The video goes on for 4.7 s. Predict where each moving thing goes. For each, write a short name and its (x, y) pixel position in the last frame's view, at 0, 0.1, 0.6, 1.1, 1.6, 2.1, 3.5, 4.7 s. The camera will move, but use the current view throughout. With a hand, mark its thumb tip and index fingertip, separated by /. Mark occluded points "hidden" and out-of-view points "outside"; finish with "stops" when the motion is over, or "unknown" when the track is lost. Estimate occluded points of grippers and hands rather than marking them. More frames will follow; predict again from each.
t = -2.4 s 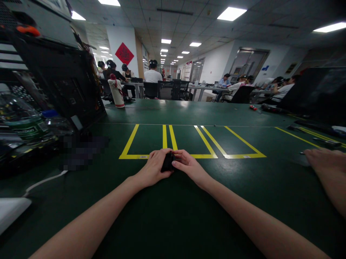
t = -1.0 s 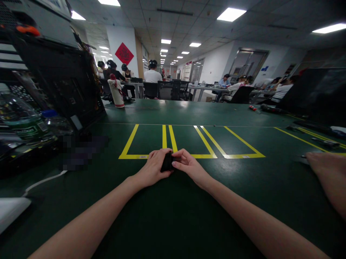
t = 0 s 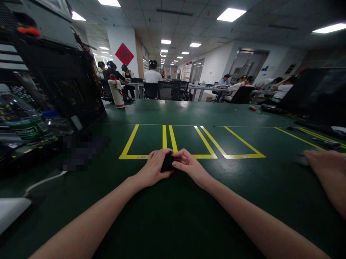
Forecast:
left hand: (171, 171)/(174, 153) (171, 171)/(174, 152) (171, 172)/(175, 153) (171, 171)/(175, 152) (171, 172)/(175, 153) (171, 171)/(175, 152) (171, 172)/(175, 153) (169, 167)/(166, 148)
right hand: (175, 164)/(175, 157) (175, 164)/(174, 155) (175, 164)/(174, 156) (175, 164)/(174, 156) (175, 163)/(174, 155) (175, 164)/(174, 155) (174, 169)/(174, 158) (176, 171)/(176, 158)

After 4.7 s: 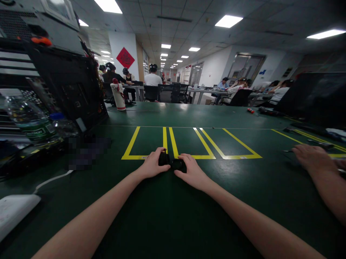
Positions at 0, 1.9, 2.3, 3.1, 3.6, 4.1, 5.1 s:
small black device: (167, 160) (70, 240) (169, 164) (170, 160) stops
left hand: (169, 166)/(167, 149) (94, 236)/(93, 202) (173, 176)/(169, 155) (173, 169)/(175, 151) stops
right hand: (176, 170)/(177, 158) (75, 235)/(76, 219) (171, 164)/(167, 159) (175, 164)/(174, 155) (175, 161)/(172, 156) stops

